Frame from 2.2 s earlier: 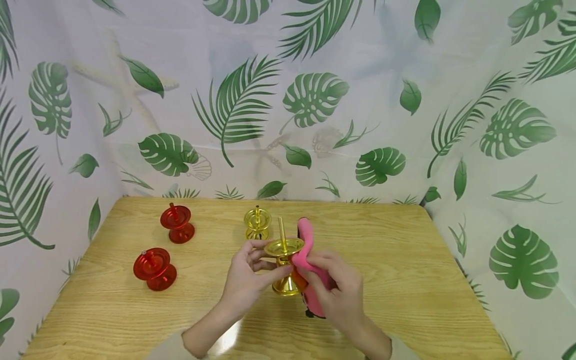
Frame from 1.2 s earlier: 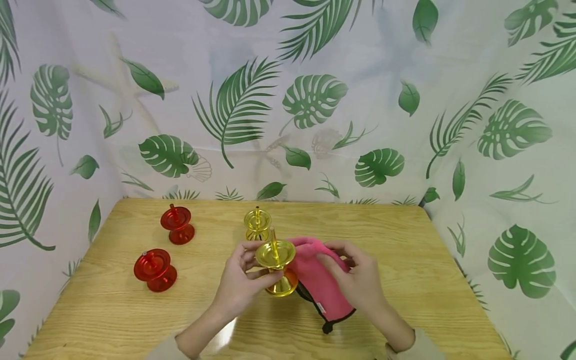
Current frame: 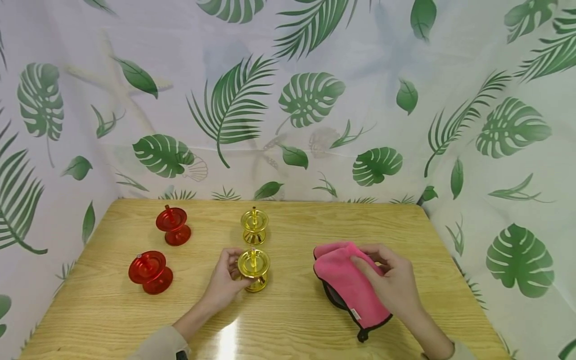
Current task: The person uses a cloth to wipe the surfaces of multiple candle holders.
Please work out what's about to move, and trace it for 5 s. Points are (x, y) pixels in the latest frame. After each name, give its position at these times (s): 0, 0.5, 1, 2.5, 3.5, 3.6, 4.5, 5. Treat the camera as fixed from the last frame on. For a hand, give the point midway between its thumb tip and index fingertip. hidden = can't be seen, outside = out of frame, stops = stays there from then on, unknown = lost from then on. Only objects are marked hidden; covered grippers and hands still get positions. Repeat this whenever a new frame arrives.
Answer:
gold candle holder: (254, 225) (254, 225) (254, 225) (255, 224) (245, 215) (244, 213) (259, 220) (275, 255)
pink cloth with black trim: (350, 284) (349, 284) (349, 284) (347, 284) (345, 281) (346, 281) (335, 271) (332, 273)
left hand: (262, 258) (258, 258) (244, 239) (266, 219) (258, 209) (258, 206) (272, 214) (288, 244)
right hand: (356, 248) (355, 250) (356, 249) (353, 251) (353, 247) (353, 247) (346, 239) (338, 239)

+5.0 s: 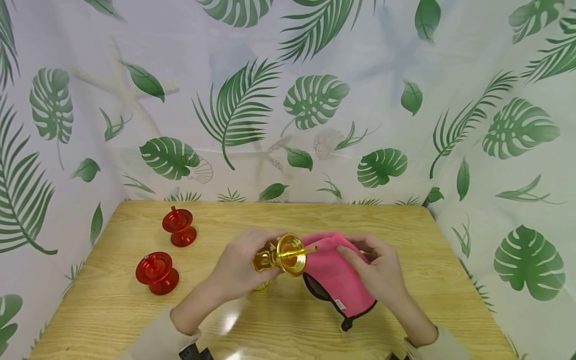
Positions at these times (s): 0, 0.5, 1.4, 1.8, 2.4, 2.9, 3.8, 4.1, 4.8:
gold candle holder: (281, 256) (294, 273) (298, 284) stops
pink cloth with black trim: (337, 275) (341, 286) (349, 302) (343, 300) (315, 264) (337, 305) (332, 296) (321, 284) (337, 306)
left hand: (294, 245) (307, 262) (309, 273) (308, 273) stops
right hand: (343, 240) (334, 250) (328, 260) (322, 265) (322, 280) (318, 272) (321, 271) (317, 279) (324, 266)

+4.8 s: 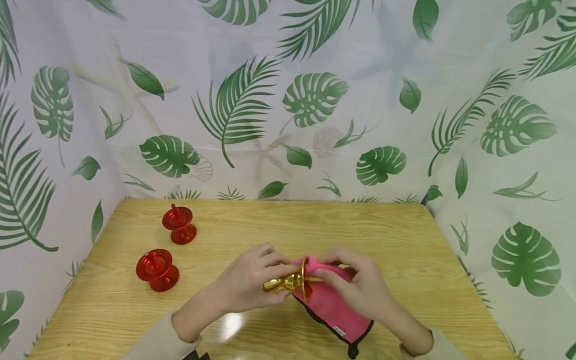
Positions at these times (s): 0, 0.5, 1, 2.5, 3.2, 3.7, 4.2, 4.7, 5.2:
gold candle holder: (292, 281) (287, 271) (285, 263) (289, 266) (289, 268) (289, 272) stops
pink cloth with black trim: (335, 302) (333, 287) (317, 284) (313, 296) (320, 296) (315, 307) (313, 305) (315, 300) (324, 293)
left hand: (303, 271) (298, 267) (297, 258) (299, 260) (300, 262) (301, 263) (300, 264) stops
right hand: (323, 263) (342, 248) (317, 267) (321, 260) (329, 254) (316, 265) (313, 263) (325, 263) (335, 254)

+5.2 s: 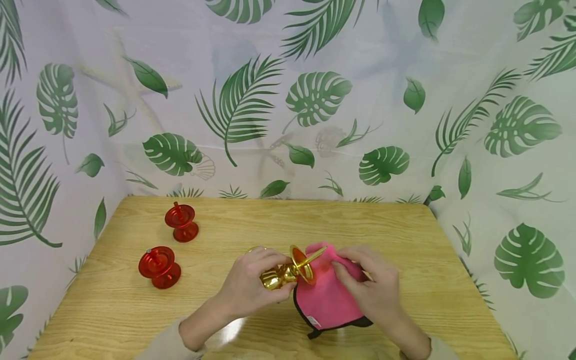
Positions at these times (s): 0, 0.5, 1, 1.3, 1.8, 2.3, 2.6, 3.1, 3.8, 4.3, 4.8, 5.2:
gold candle holder: (291, 272) (290, 272) (287, 275) (288, 274) (289, 269) (292, 270) (289, 265) (288, 255) (292, 258) (289, 257) (293, 259) (291, 261)
pink cloth with black trim: (327, 292) (315, 299) (313, 290) (316, 299) (319, 304) (328, 295) (322, 292) (321, 295) (317, 297) (313, 299) (320, 291) (326, 288)
left hand: (301, 266) (302, 266) (301, 271) (302, 271) (300, 265) (302, 265) (301, 261) (299, 248) (305, 252) (302, 252) (304, 254) (305, 257)
right hand: (337, 253) (318, 268) (323, 274) (321, 273) (327, 266) (337, 256) (332, 259) (330, 261) (324, 254) (318, 254) (329, 251) (337, 245)

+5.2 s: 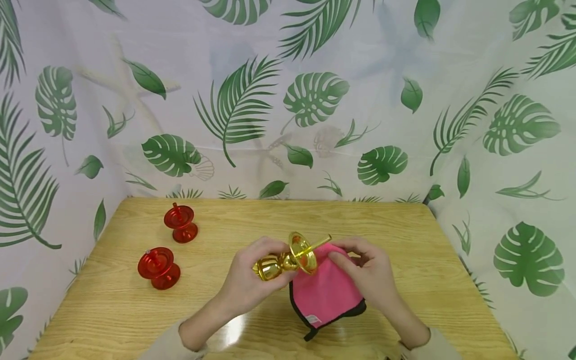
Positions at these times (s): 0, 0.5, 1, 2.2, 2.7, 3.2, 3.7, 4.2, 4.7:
gold candle holder: (289, 261) (295, 276) (300, 285) (295, 281) (294, 282) (297, 284) (297, 275) (287, 252) (290, 255)
pink cloth with black trim: (325, 288) (326, 290) (332, 294) (312, 257) (310, 256) (328, 290) (323, 293) (313, 287) (315, 286)
left hand: (303, 257) (306, 269) (309, 277) (303, 274) (303, 274) (303, 277) (304, 267) (297, 246) (299, 244)
right hand: (335, 244) (329, 246) (324, 255) (320, 280) (318, 276) (321, 255) (323, 245) (327, 243) (329, 241)

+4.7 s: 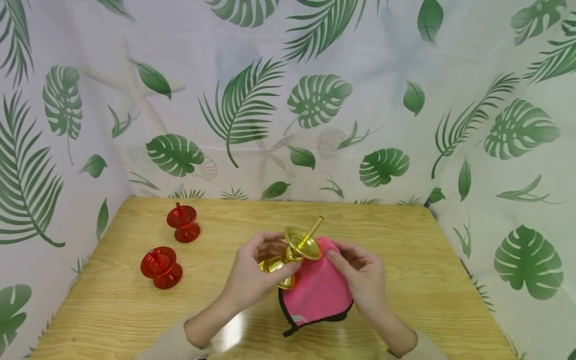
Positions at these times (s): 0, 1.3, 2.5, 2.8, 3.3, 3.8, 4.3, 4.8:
pink cloth with black trim: (318, 286) (322, 284) (326, 284) (326, 286) (325, 286) (317, 274) (321, 293) (324, 291)
right hand: (332, 242) (325, 251) (331, 249) (331, 250) (330, 252) (321, 267) (326, 257) (329, 250)

